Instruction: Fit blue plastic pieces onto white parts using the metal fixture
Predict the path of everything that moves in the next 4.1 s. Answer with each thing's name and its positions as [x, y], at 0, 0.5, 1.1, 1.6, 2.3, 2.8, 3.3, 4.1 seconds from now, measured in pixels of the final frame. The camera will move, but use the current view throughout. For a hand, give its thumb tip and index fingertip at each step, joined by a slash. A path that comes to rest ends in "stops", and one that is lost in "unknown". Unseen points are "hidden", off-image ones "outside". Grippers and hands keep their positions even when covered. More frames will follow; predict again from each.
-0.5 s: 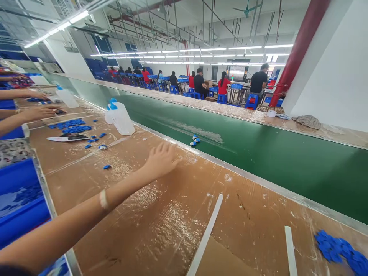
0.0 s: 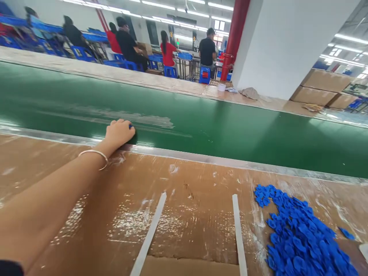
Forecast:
blue and white plastic part: [131, 126] [150, 162] [102, 256] outside outside hidden hidden outside
left hand: [134, 126]/[131, 126] [159, 155]/[164, 151] [158, 206]/[170, 196] [162, 267]/[178, 240] outside/[178, 257] unknown

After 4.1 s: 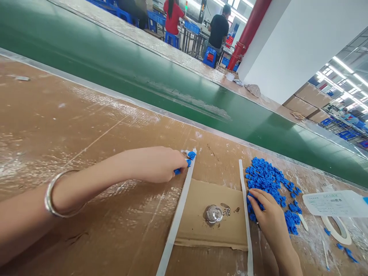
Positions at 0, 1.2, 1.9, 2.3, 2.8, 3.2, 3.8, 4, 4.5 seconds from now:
blue and white plastic part: [178, 171] [152, 159] stops
blue and white plastic part: [188, 163] [195, 165] [218, 201] [219, 210] [218, 208] hidden hidden hidden [168, 163]
blue and white plastic part: [191, 155] [191, 155] [191, 155] [191, 155] [191, 155] [191, 155] [194, 156] [195, 160] [198, 173]
small blue plastic piece: hidden [219, 217] [236, 212] [229, 211] [222, 210] hidden hidden hidden hidden
small blue plastic piece: hidden hidden hidden hidden hidden hidden [257, 212] [240, 216] [233, 218]
left hand: [169, 172]/[176, 179] [195, 170]/[203, 165] [221, 215]/[224, 198] [226, 238]/[222, 199] [224, 225]/[219, 199] [180, 177]/[187, 184] [193, 158]/[192, 159] [194, 161]/[193, 163] [194, 170]/[197, 172]
right hand: [252, 197]/[249, 193] [222, 224]/[219, 209] [244, 220]/[245, 203] [233, 221]/[237, 208] [227, 234]/[224, 212] [259, 215]/[255, 209] [262, 214]/[258, 211] [247, 217]/[244, 215] [237, 228]/[231, 217]

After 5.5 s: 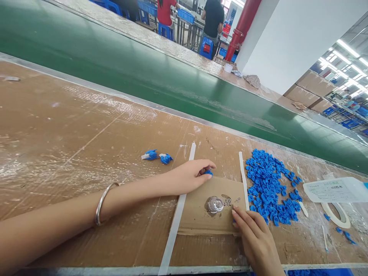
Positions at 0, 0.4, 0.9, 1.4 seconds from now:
blue and white plastic part: [208, 172] [209, 173] [223, 199] [224, 204]
small blue plastic piece: [222, 206] [217, 205] [239, 203] [230, 205]
left hand: [211, 176]/[216, 170] [215, 173]/[215, 168] [225, 207]/[226, 181] [227, 217]/[227, 186]
right hand: [243, 225]/[231, 213] [223, 210]/[216, 195] [246, 210]/[244, 196] [231, 215]/[233, 205]

